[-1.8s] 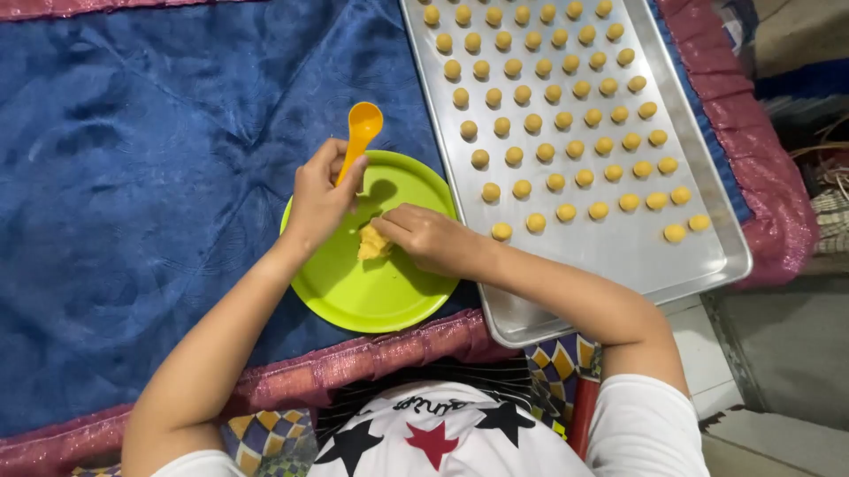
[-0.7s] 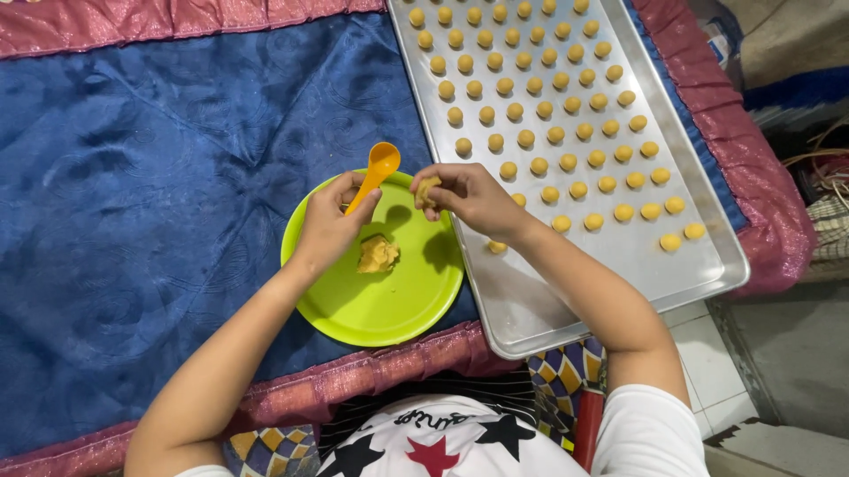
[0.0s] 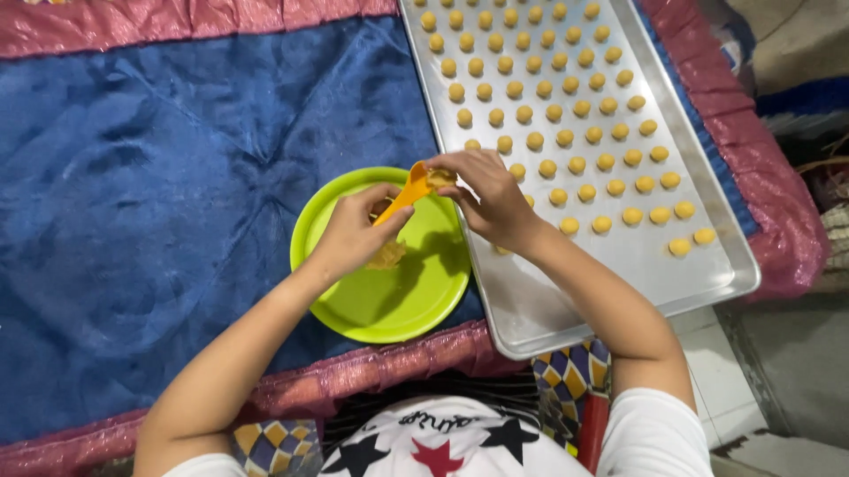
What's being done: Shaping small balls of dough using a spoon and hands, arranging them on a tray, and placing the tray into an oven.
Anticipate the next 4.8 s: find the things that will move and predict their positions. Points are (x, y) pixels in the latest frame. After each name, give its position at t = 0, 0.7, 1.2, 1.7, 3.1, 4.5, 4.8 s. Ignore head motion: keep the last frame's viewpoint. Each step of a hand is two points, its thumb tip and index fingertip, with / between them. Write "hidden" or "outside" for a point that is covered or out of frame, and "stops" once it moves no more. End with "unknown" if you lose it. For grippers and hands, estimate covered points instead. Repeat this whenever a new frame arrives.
orange plastic measuring spoon: (407, 195) (410, 207) (419, 212) (418, 213) (414, 209) (400, 205) (387, 209)
small yellow dough piece: (440, 178) (426, 185) (436, 194) (435, 196) (437, 192) (475, 144) (474, 168)
left hand: (409, 207)/(409, 203) (410, 219)/(414, 212) (416, 226)/(421, 219) (413, 225)/(419, 217) (411, 222)/(417, 212) (402, 213)/(384, 206) (405, 212)/(382, 199)
right hand: (435, 190)/(424, 161) (428, 191)/(411, 158) (439, 184)/(415, 182) (431, 190)/(420, 188) (436, 183)/(416, 179) (474, 145)/(462, 122) (475, 161)/(462, 161)

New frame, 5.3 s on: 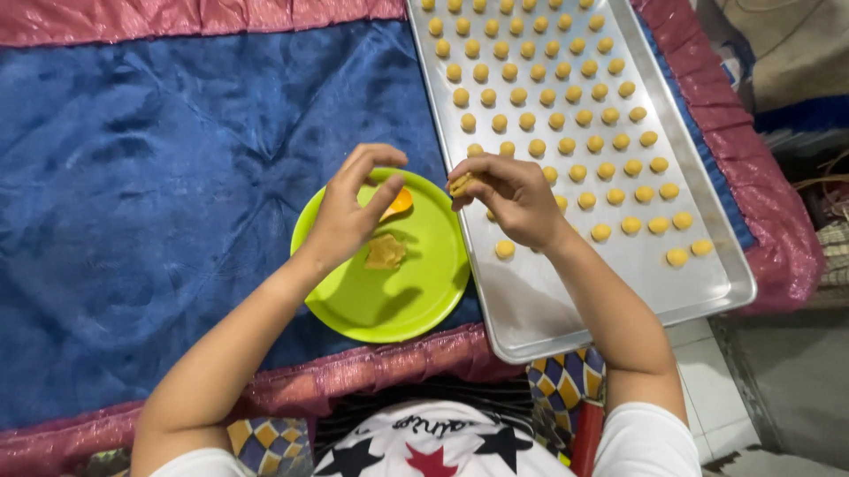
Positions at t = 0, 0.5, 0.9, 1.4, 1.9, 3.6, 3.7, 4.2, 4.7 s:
small yellow dough piece: (460, 184) (441, 183) hidden hidden hidden hidden hidden hidden hidden
left hand: (405, 179)/(409, 164) (429, 117)/(480, 99) (429, 113)/(468, 115) (440, 179)/(456, 119) (475, 177)/(479, 124) (440, 181)/(461, 151) (474, 197)/(497, 149) (442, 151)/(474, 132) (416, 145)/(473, 120)
right hand: (465, 185)/(449, 173) (437, 184)/(439, 160) (479, 177)/(476, 113) (413, 219)/(397, 126) (394, 302)/(360, 200) (402, 284)/(352, 214) (418, 237)/(388, 156) (426, 224)/(399, 141) (406, 259)/(371, 197)

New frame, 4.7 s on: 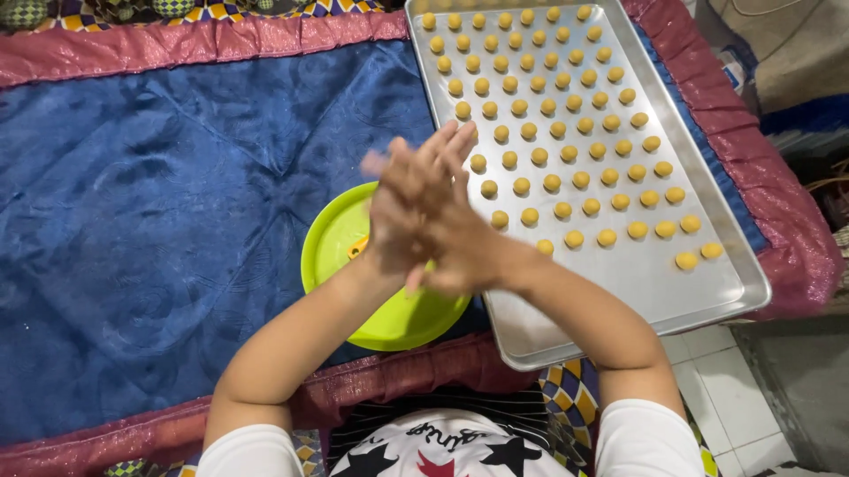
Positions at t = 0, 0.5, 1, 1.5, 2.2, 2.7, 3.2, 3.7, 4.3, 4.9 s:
left hand: (406, 162)/(461, 135) (432, 184)/(495, 168) (460, 213)/(505, 181) (452, 194)/(481, 175) (420, 154)/(463, 137) (454, 246)/(503, 187) (472, 213)/(494, 181) (440, 190)/(470, 169) (435, 185)/(480, 162) (453, 192)/(481, 176)
right hand: (400, 271)/(363, 212) (396, 313)/(345, 248) (415, 290)/(363, 215) (418, 246)/(385, 170) (396, 321)/(334, 263) (403, 286)/(356, 223) (423, 260)/(383, 184) (412, 253)/(377, 183) (404, 344)/(332, 288) (413, 255)/(377, 179)

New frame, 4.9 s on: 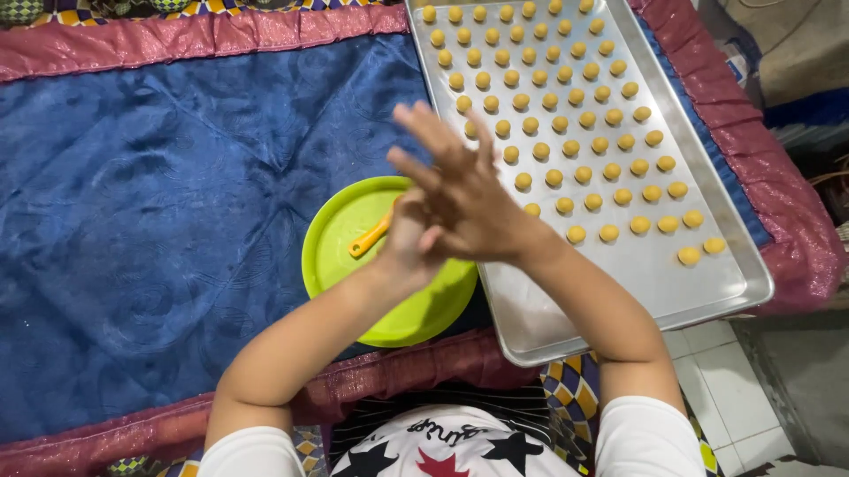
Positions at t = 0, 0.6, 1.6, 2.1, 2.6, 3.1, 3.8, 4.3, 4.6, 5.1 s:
left hand: (455, 188)/(483, 172) (446, 190)/(500, 167) (444, 189)/(476, 170) (419, 156)/(488, 142) (425, 198)/(459, 152) (406, 150)/(465, 135) (464, 193)/(500, 179) (449, 186)/(476, 164) (433, 192)/(483, 158) (461, 205)/(495, 168)
right hand: (416, 250)/(380, 174) (405, 317)/(347, 258) (422, 237)/(390, 166) (409, 285)/(366, 218) (395, 327)/(345, 246) (399, 319)/(340, 240) (425, 252)/(388, 166) (415, 244)/(381, 169) (411, 285)/(357, 212) (419, 235)/(385, 171)

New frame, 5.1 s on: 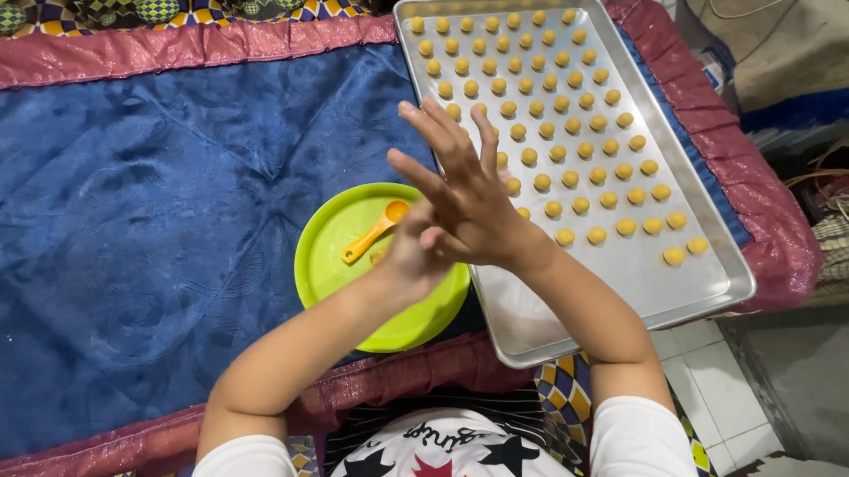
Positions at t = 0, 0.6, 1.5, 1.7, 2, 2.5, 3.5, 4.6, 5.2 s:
orange plastic measuring spoon: (377, 232) (377, 232) (377, 232) (377, 232) (377, 232) (377, 232) (377, 232) (379, 222) (367, 192)
small yellow dough piece: hidden hidden (472, 217) (479, 213) (488, 222) (492, 227) (682, 196) (620, 248) (620, 248)
left hand: (451, 210)/(483, 173) (424, 252)/(466, 178) (477, 220)/(495, 190) (485, 218)/(502, 188) (494, 221)/(517, 191) (484, 218)/(517, 199) (527, 263)/(550, 228) (370, 231)/(357, 220) (362, 207)/(354, 205)
right hand: (411, 240)/(376, 178) (401, 277)/(354, 192) (450, 245)/(459, 183) (450, 224)/(477, 182) (470, 209)/(478, 195) (466, 224)/(475, 199) (654, 213)/(668, 176) (437, 263)/(423, 248) (390, 261)/(385, 247)

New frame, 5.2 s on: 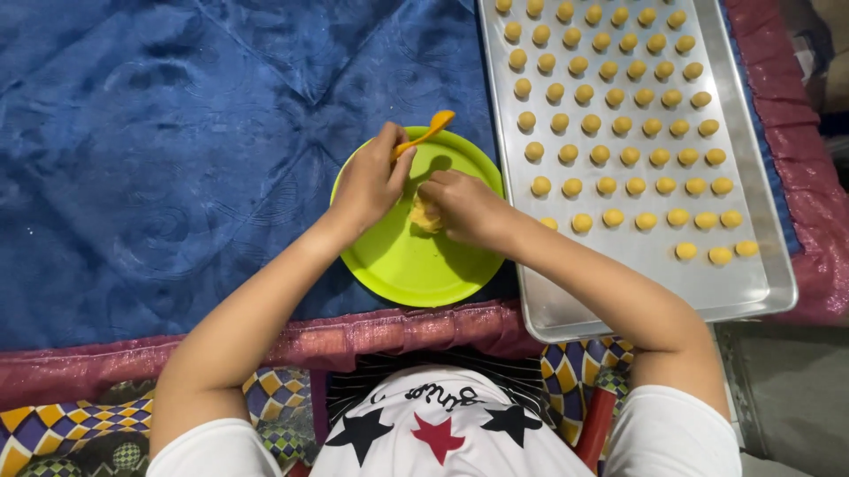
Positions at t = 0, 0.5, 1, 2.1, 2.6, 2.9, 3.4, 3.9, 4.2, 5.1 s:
orange plastic measuring spoon: (421, 138) (423, 140) (441, 169) (455, 180) (453, 174) (454, 172) (426, 175) (446, 193) stops
small yellow dough piece: hidden (456, 196) (486, 158) (483, 173) (478, 167) (479, 159) (494, 143) (490, 172) (494, 183) hidden
rough lump of yellow dough: (426, 213) (449, 217) (446, 228) stops
left hand: (412, 153)/(403, 149) (412, 153)/(409, 147) (432, 177)/(441, 166) (440, 186)/(450, 175) (438, 182)/(449, 169) (439, 179)/(447, 168) (416, 178)/(413, 170) (435, 144)/(445, 112) (462, 81)/(503, 85) (494, 108)/(531, 116)
right hand: (428, 216)/(426, 200) (462, 201)/(432, 184) (478, 165)/(475, 124) (478, 175)/(461, 161) (482, 153)/(460, 154) (464, 169)/(466, 142) (488, 152)/(486, 123) (472, 213)/(475, 166) (474, 199)/(478, 182) (484, 212)/(556, 94)

